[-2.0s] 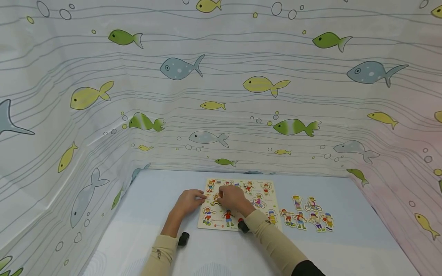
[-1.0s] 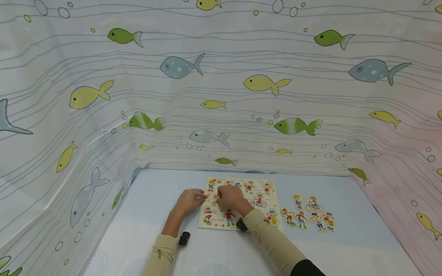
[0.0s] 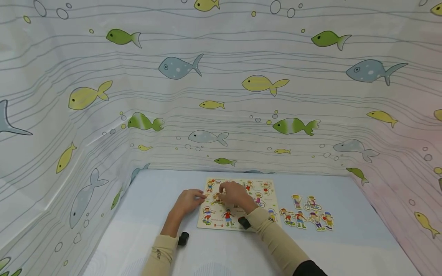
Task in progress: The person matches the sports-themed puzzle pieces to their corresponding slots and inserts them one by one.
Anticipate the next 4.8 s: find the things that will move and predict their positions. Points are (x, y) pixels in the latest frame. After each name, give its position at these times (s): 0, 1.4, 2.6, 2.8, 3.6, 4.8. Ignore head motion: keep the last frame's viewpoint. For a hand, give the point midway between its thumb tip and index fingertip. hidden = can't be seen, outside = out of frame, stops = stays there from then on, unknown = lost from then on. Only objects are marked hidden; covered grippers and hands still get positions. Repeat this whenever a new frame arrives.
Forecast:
right hand: (215, 197) (229, 198) (251, 199) (254, 200) (266, 202) (288, 202)

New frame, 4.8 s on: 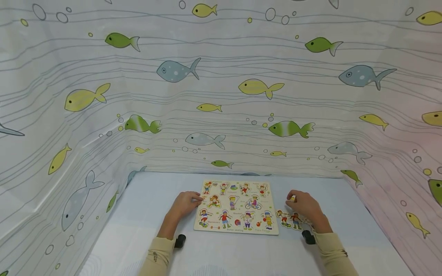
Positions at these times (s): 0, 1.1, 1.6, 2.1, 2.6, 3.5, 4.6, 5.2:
standing child in purple puzzle piece: (293, 201) (293, 202) (293, 202) (292, 201) (288, 200) (279, 198) (263, 196) (255, 196)
right hand: (284, 204) (291, 205) (290, 205) (290, 204) (286, 202) (275, 200) (257, 200) (251, 199)

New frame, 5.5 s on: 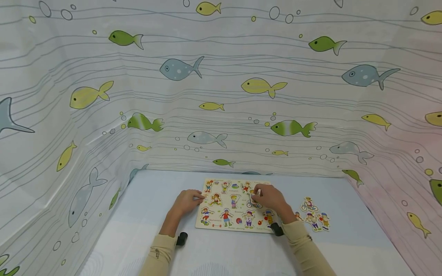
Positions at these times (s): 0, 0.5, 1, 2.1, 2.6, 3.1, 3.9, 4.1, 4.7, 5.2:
standing child in purple puzzle piece: (253, 195) (247, 195) (242, 198) (235, 200) stops
right hand: (249, 198) (243, 198) (237, 199) (230, 202) (230, 203) (233, 202) (240, 200) (242, 199) (249, 199) (256, 198)

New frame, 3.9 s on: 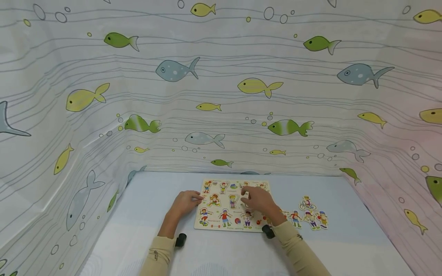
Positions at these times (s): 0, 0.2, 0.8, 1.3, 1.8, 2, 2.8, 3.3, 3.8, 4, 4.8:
right hand: (238, 200) (240, 199) (247, 199) (254, 198) (261, 197) (263, 198) (274, 199) (282, 200) (288, 201) (290, 202) (301, 203)

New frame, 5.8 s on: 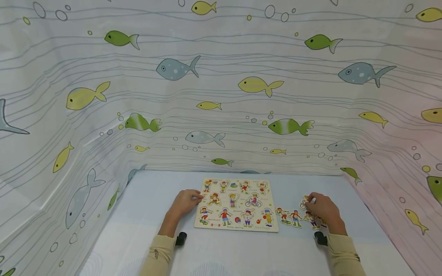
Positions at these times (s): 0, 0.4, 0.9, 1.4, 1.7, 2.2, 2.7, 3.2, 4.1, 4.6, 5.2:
child on bicycle puzzle piece: (308, 202) (307, 202) (305, 201) (304, 199) (304, 198) (300, 198) (298, 197) (293, 196) (284, 195) (279, 195) (273, 196)
right hand: (305, 206) (305, 205) (303, 204) (303, 202) (303, 201) (300, 201) (297, 199) (292, 199) (282, 198) (277, 197) (271, 199)

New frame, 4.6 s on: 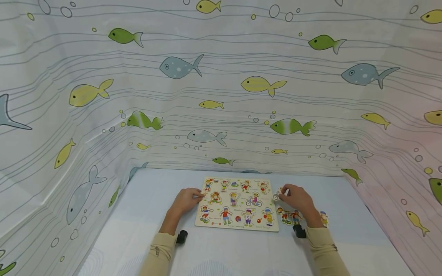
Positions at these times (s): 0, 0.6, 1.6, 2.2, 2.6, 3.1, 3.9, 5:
child on bicycle puzzle piece: (280, 195) (274, 195) (262, 197) (256, 198) stops
right hand: (278, 197) (272, 198) (261, 199) (254, 200) (252, 201) (251, 201) (251, 201) (265, 201)

